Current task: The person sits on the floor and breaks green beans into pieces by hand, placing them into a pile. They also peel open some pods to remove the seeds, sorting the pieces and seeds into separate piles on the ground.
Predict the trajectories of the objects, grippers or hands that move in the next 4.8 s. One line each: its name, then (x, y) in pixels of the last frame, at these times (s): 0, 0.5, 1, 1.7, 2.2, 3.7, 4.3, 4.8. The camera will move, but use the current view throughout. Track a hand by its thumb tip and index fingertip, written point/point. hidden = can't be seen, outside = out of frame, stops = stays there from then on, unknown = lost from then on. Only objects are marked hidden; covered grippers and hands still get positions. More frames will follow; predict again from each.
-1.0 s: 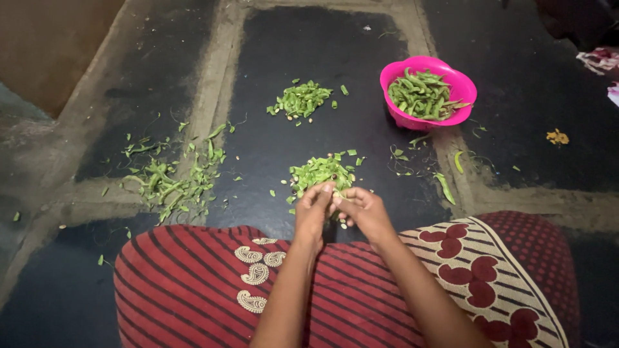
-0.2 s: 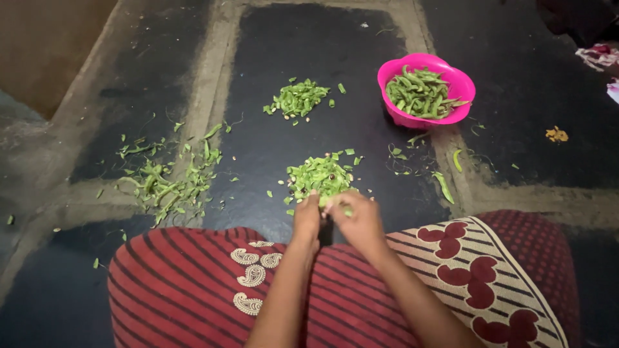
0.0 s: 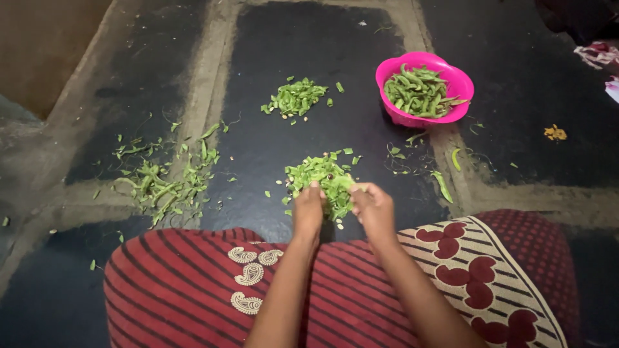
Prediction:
green bean pod: (346, 184) (344, 183) (337, 193) (330, 193) (333, 196) (340, 198) (334, 197) (339, 196)
left hand: (312, 183)/(322, 199) (298, 165)/(314, 160) (321, 189)/(323, 184) (327, 190)/(325, 193) (337, 196)/(333, 195) (339, 201)/(335, 198) (335, 194)/(330, 198) (335, 189)/(338, 200)
right hand: (354, 190)/(349, 192) (353, 190)/(348, 191) (348, 198)/(344, 190) (340, 203)/(343, 191) (342, 198)/(340, 196) (349, 193)/(345, 191) stops

